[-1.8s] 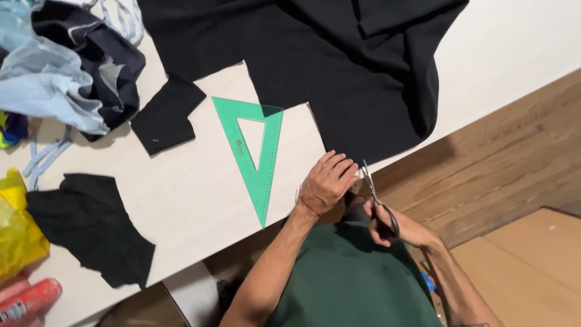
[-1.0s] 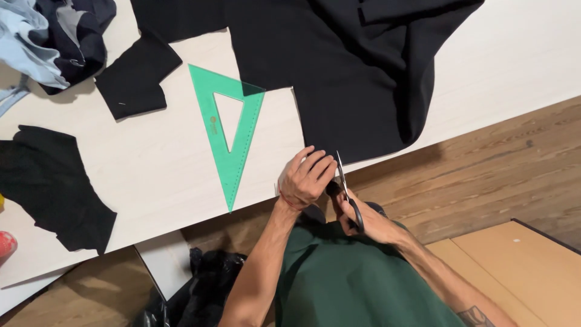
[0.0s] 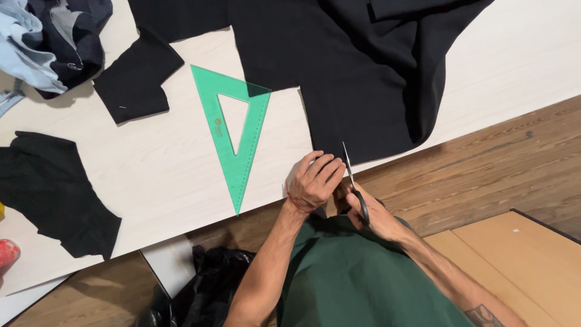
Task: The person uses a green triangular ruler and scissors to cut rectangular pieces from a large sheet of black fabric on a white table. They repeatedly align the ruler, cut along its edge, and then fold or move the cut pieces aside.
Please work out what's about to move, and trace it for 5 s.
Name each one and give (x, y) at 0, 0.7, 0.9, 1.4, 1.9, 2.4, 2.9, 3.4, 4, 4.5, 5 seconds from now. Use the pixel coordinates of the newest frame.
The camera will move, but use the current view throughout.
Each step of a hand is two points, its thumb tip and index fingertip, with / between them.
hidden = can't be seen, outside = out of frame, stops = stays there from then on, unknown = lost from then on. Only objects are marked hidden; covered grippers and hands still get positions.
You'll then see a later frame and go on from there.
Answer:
black-handled scissors: (353, 185) (351, 174) (352, 173) (348, 163) (349, 163) (350, 162) (350, 163) (350, 160) (352, 154) (350, 152) (348, 151)
shorter black fabric strip: hidden hidden hidden hidden hidden (195, 173) (176, 179) stops
left hand: (343, 168)/(343, 166) (342, 164)/(341, 162) (341, 168)/(341, 163) (339, 166)/(340, 162) (324, 169)/(327, 166) (177, 184)/(165, 181) (337, 166)/(339, 158) (338, 164)/(338, 164) (336, 181)/(335, 181) (339, 187)/(341, 178) (335, 190)/(341, 178)
right hand: (350, 194)/(347, 203) (346, 181)/(344, 192) (347, 180)/(344, 191) (345, 167)/(337, 180) (347, 172)/(338, 181) (348, 170)/(340, 178) (347, 167)/(339, 178) (347, 167)/(338, 177) (350, 156)/(346, 176) (345, 154)/(342, 169) (345, 157)/(341, 171)

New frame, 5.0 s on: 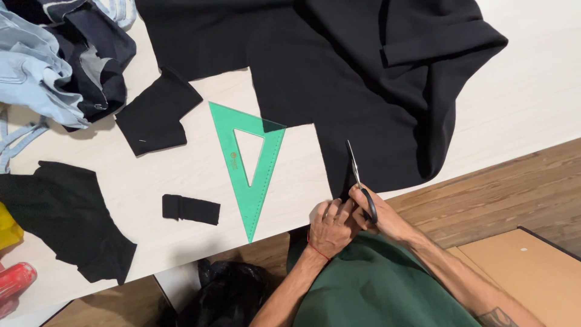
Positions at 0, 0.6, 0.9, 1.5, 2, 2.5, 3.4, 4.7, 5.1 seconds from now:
black-handled scissors: (359, 182) (358, 176) (358, 172) (356, 163) (354, 157) (354, 154) (351, 144) (365, 139) (373, 120)
left hand: (346, 220)/(351, 207) (347, 218)/(348, 213) (348, 219)/(344, 220) (353, 218)/(346, 222) (354, 214)/(349, 216) (360, 214)/(360, 203) (357, 214)/(363, 198) (362, 216)/(360, 191) (386, 165)/(357, 141)
right hand: (355, 189)/(351, 201) (354, 183)/(351, 194) (352, 179)/(350, 190) (350, 168)/(347, 179) (349, 162)/(344, 174) (348, 161)/(346, 172) (346, 146)/(344, 160) (362, 145)/(370, 164) (366, 126)/(398, 138)

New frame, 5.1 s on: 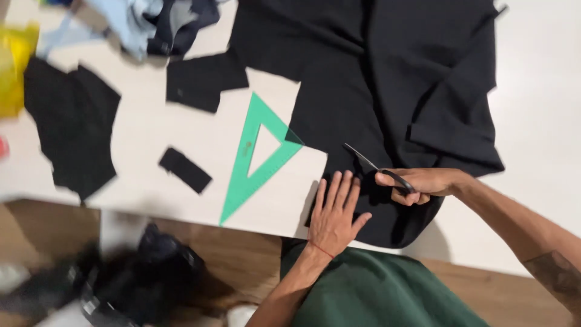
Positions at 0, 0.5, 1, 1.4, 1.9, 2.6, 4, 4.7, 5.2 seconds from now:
black-handled scissors: (379, 170) (398, 149) (407, 149) (412, 148) (414, 142) (410, 142) (387, 137) (434, 146) (413, 147)
longer black fabric strip: hidden hidden hidden hidden (332, 184) (322, 197) (322, 197) (317, 186) (314, 191)
left hand: (371, 211)/(358, 180) (374, 198)/(349, 169) (379, 181)/(346, 158) (360, 181)/(324, 168) (323, 216)/(311, 206) (377, 175)/(347, 154) (376, 174)/(346, 154) (325, 207)/(302, 197) (304, 230)/(300, 231)
right hand: (372, 172)/(391, 195) (395, 153)/(402, 167) (399, 156)/(404, 168) (401, 154)/(410, 166) (401, 153)/(410, 164) (397, 154)/(407, 163) (373, 151)/(382, 159) (435, 181)/(428, 157) (417, 178)/(409, 155)

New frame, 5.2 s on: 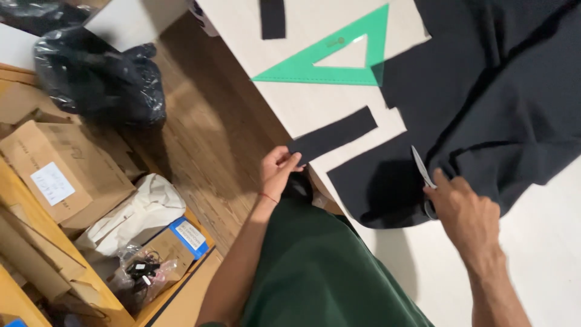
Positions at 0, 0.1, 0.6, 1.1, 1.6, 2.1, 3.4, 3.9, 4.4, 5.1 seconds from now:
black-handled scissors: (427, 180) (423, 166) (420, 189) stops
longer black fabric strip: (332, 136) (334, 135) (322, 122) (278, 77) (274, 56) (272, 52) (295, 26) outside (302, 12) outside
left hand: (299, 155)/(293, 154) (298, 153)/(293, 152) (282, 117)/(279, 113) (259, 16)/(260, 15) (269, 2)/outside (264, 6)/outside outside outside outside outside
right hand: (425, 192)/(436, 172) (410, 167)/(421, 149) (356, 127)/(372, 127) (297, 112)/(304, 108) (276, 99)/(284, 105) (272, 89)/(279, 97) (263, 14)/outside (316, 24)/(324, 23) (322, 37)/(333, 47) (320, 33)/(340, 27)

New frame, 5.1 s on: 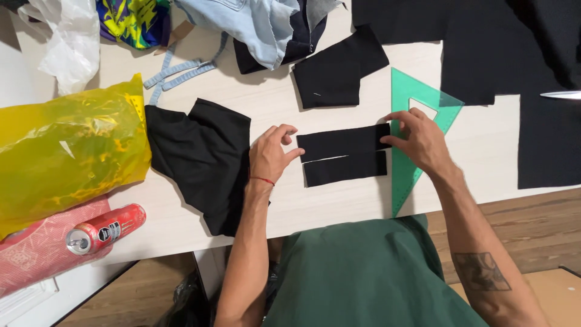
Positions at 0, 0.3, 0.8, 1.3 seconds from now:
longer black fabric strip: (343, 143) (342, 144) (348, 161) (348, 170)
left hand: (301, 154)/(295, 133) (304, 149)/(298, 143) (304, 168)/(293, 149) (322, 181)/(316, 164)
right hand: (383, 140)/(386, 119) (379, 140)/(385, 129) (391, 156)/(397, 133) (369, 173)/(373, 150)

